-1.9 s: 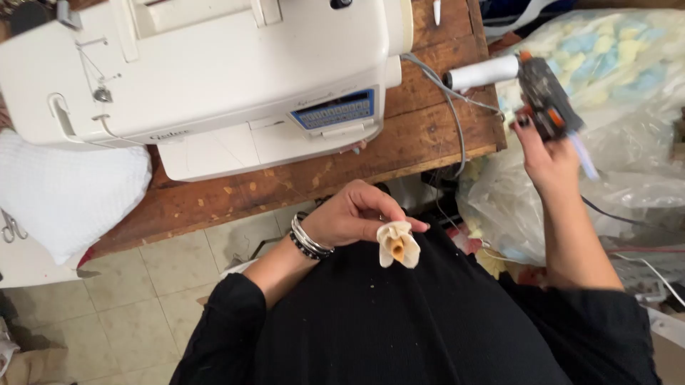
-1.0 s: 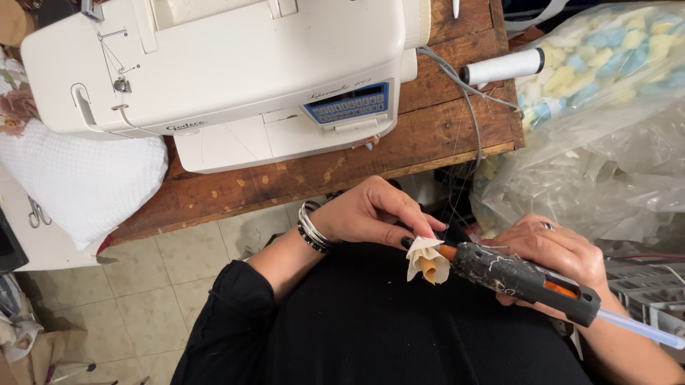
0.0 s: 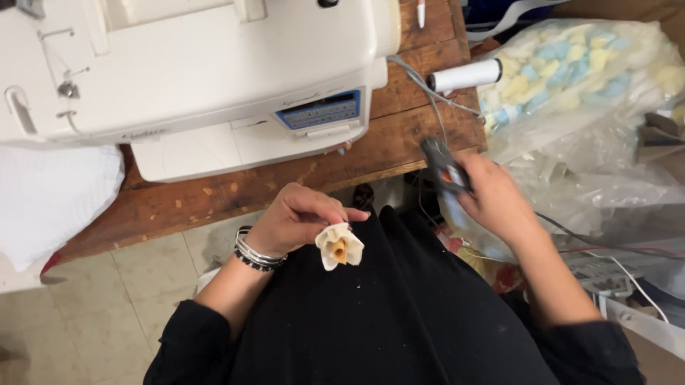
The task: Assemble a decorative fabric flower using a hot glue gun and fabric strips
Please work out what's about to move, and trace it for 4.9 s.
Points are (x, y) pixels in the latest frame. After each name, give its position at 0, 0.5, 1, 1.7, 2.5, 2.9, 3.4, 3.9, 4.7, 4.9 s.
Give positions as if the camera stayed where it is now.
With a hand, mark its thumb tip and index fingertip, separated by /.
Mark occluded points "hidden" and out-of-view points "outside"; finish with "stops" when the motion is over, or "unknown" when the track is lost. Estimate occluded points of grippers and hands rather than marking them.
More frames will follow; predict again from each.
cream fabric flower: (339, 247) (363, 253) (377, 220) (383, 197) (385, 227) (388, 234) (393, 239) (386, 237) (391, 257) (398, 259)
black hot glue gun: (446, 171) (404, 131) stops
left hand: (329, 240)/(343, 228) (344, 244)/(364, 228) (358, 212)/(366, 201) (368, 198)/(370, 176) (379, 230)/(379, 205) (377, 235)/(382, 216) (377, 236)/(384, 221) (375, 242)/(380, 223) (375, 248)/(386, 235) (379, 253)/(389, 239)
right hand: (458, 192)/(457, 160) (393, 212)/(366, 199) (446, 193)/(366, 203) (383, 226)/(401, 161) (402, 226)/(427, 189) (397, 236)/(427, 199) (398, 229)/(429, 217) (390, 226)/(416, 218) (398, 241)/(397, 237) (403, 237)/(405, 234)

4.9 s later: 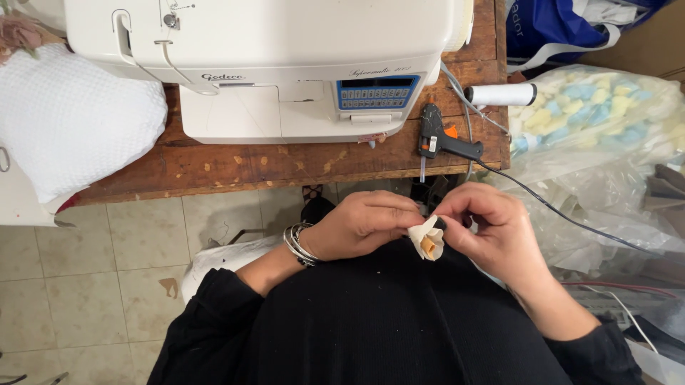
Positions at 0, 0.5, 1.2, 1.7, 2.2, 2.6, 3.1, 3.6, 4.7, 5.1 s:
cream fabric flower: (427, 240) (430, 256) (439, 186) (440, 180) (434, 194) (429, 234) (429, 248) (427, 264) (419, 224) (423, 227)
left hand: (410, 232)/(422, 220) (415, 246)/(427, 246) (426, 186)/(430, 175) (428, 182)/(431, 172) (423, 195)/(430, 183) (411, 219)/(427, 217) (410, 234)/(429, 229) (414, 248)/(426, 245) (407, 218)/(422, 211) (412, 222)/(425, 215)
right hand: (435, 220)/(438, 218) (424, 231)/(433, 235) (445, 207)/(459, 209) (441, 207)/(441, 207) (447, 219)/(445, 217) (456, 231)/(452, 219) (445, 240)/(431, 215) (436, 243)/(428, 232) (437, 234)/(441, 225) (443, 218)/(449, 216)

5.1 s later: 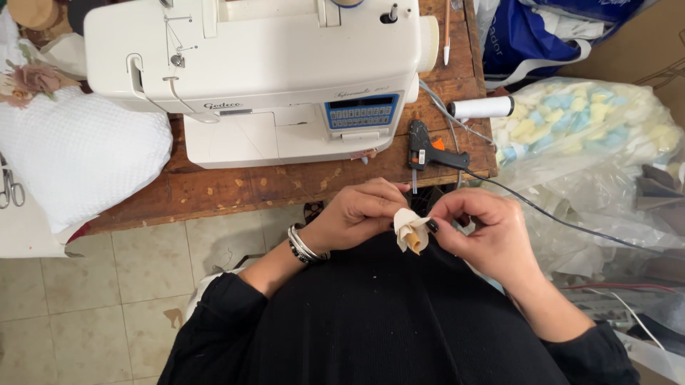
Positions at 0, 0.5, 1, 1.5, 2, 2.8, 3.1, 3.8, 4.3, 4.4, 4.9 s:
cream fabric flower: (411, 231) (415, 225) (410, 229) (414, 232) (414, 240) (415, 223) (403, 217) stops
left hand: (400, 227)/(411, 220) (404, 219)/(410, 204) (397, 221)/(408, 213) (396, 227)/(409, 213) (402, 241)/(415, 228) (407, 220)/(410, 201) (398, 212)/(399, 196) (398, 217)/(398, 203) (400, 219)/(399, 203) stops
right hand: (429, 222)/(434, 219) (426, 220)/(425, 209) (420, 226)/(420, 213) (422, 219)/(417, 213) (417, 225)/(414, 224) (423, 222)/(423, 211) (434, 213)/(427, 201) (421, 218)/(416, 209) (419, 220)/(417, 213) stops

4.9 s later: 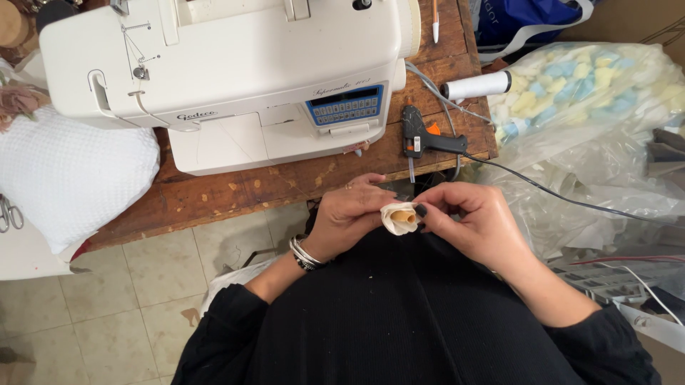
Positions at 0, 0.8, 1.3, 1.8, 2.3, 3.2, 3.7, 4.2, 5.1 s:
cream fabric flower: (400, 218) (399, 216) (403, 199) (402, 214) (391, 179) (367, 153) (367, 144) (389, 144) (392, 146)
black hot glue gun: (421, 136) (421, 136) (421, 136) (421, 136) (421, 136) (418, 135) (501, 137) (462, 190) (460, 188)
left hand: (394, 220)/(397, 204) (396, 219)/(398, 199) (399, 205)/(401, 185) (399, 215)/(401, 194) (400, 200)/(397, 177) (377, 169)/(373, 162) (377, 159)/(374, 154) (400, 159)/(395, 149) (402, 162)/(401, 150)
right hand: (417, 210)/(412, 210) (436, 191)/(427, 182) (417, 213)/(418, 195) (411, 208)/(414, 201) (412, 193)/(414, 187) (448, 159)/(439, 129) (475, 174)/(484, 159) (447, 214)/(451, 196) (449, 205)/(457, 196)

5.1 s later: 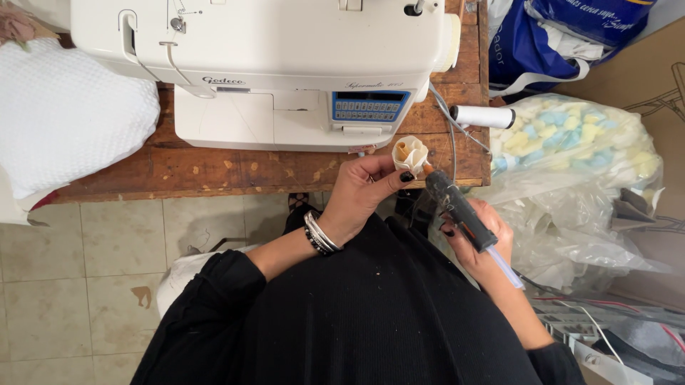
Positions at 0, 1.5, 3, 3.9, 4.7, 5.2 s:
cream fabric flower: (410, 155) (405, 159) (188, 197) outside outside outside
black hot glue gun: (458, 209) (444, 219) (427, 159) stops
left hand: (418, 172)/(417, 161) (419, 178)/(414, 161) (195, 211)/(179, 197) outside outside outside
right hand: (447, 222)/(455, 215) (437, 234)/(448, 213) (468, 168)/(461, 156) outside outside outside

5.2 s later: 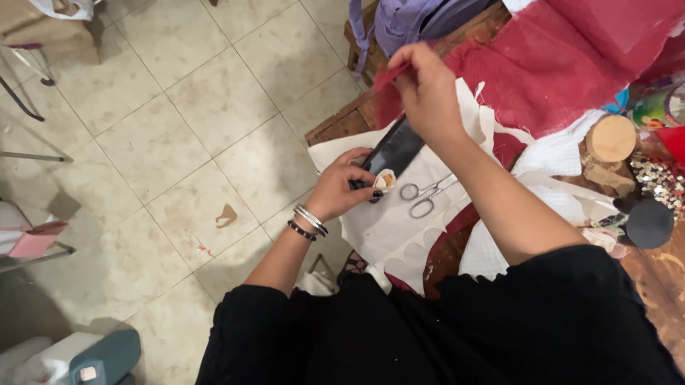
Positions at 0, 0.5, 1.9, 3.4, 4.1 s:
cream fabric flower: (384, 181) (385, 179) outside outside outside
small red fabric scrap: (385, 91) hidden outside outside outside
black smartphone: (387, 153) (397, 159) (398, 179) stops
left hand: (376, 192)/(378, 184) (374, 190)/(373, 181) outside outside outside
right hand: (407, 75)/(395, 68) outside outside outside outside

